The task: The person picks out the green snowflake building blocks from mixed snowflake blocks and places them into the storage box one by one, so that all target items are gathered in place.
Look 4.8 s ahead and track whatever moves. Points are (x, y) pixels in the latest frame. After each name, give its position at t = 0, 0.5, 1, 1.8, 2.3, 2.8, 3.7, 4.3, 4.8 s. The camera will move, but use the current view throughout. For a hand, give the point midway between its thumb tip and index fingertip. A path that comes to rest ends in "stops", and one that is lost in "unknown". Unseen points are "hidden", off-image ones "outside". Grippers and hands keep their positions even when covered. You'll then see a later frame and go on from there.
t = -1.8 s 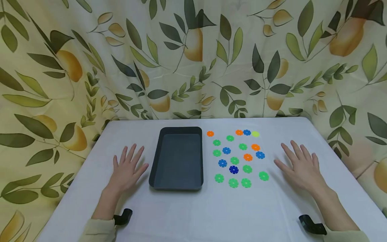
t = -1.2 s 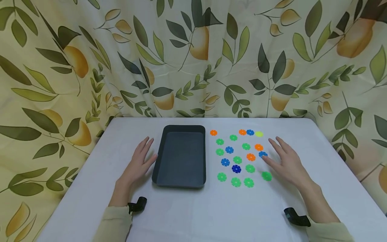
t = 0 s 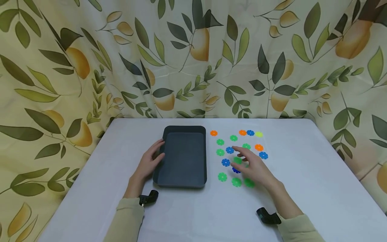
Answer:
green snowflake block: (223, 177) (223, 177) (223, 177) (222, 177) (222, 176) (223, 173) (197, 141) (182, 133) (178, 139)
right hand: (238, 156) (232, 165) (229, 173) (227, 176) (227, 176) (229, 170) (205, 138) (191, 132) (187, 137)

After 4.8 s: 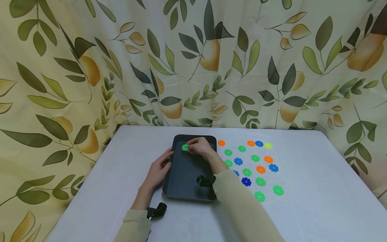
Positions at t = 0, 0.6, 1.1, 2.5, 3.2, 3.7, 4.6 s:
right hand: (194, 145) (195, 144) (191, 143) (203, 133) (217, 130) (228, 133) (236, 145)

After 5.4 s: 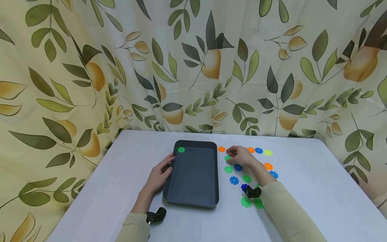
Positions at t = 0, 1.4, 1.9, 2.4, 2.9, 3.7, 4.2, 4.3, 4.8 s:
green snowflake block: (228, 159) (227, 158) (227, 154) (217, 147) (204, 146) (185, 152) (181, 155) stops
right hand: (233, 156) (233, 157) (233, 151) (223, 145) (211, 144) (193, 150) (189, 153) stops

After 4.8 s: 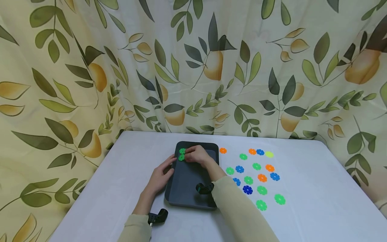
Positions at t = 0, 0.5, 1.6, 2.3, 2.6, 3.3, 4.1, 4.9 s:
right hand: (192, 154) (192, 153) (207, 141) (222, 145) (226, 148) (232, 157) (234, 163) (235, 170)

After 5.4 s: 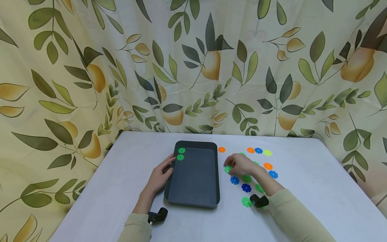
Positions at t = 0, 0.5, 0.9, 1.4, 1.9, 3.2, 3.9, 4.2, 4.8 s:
green snowflake block: (228, 169) (228, 170) (228, 169) (228, 164) (219, 155) (186, 158) (181, 163) stops
right hand: (233, 170) (233, 170) (234, 167) (234, 161) (226, 152) (194, 156) (188, 161) stops

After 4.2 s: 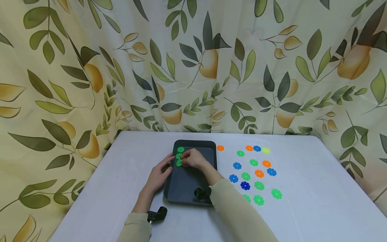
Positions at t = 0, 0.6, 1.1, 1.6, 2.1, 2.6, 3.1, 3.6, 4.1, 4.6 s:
right hand: (188, 160) (189, 159) (190, 157) (200, 151) (216, 147) (232, 154) (244, 163) (250, 171) (250, 175) (251, 176)

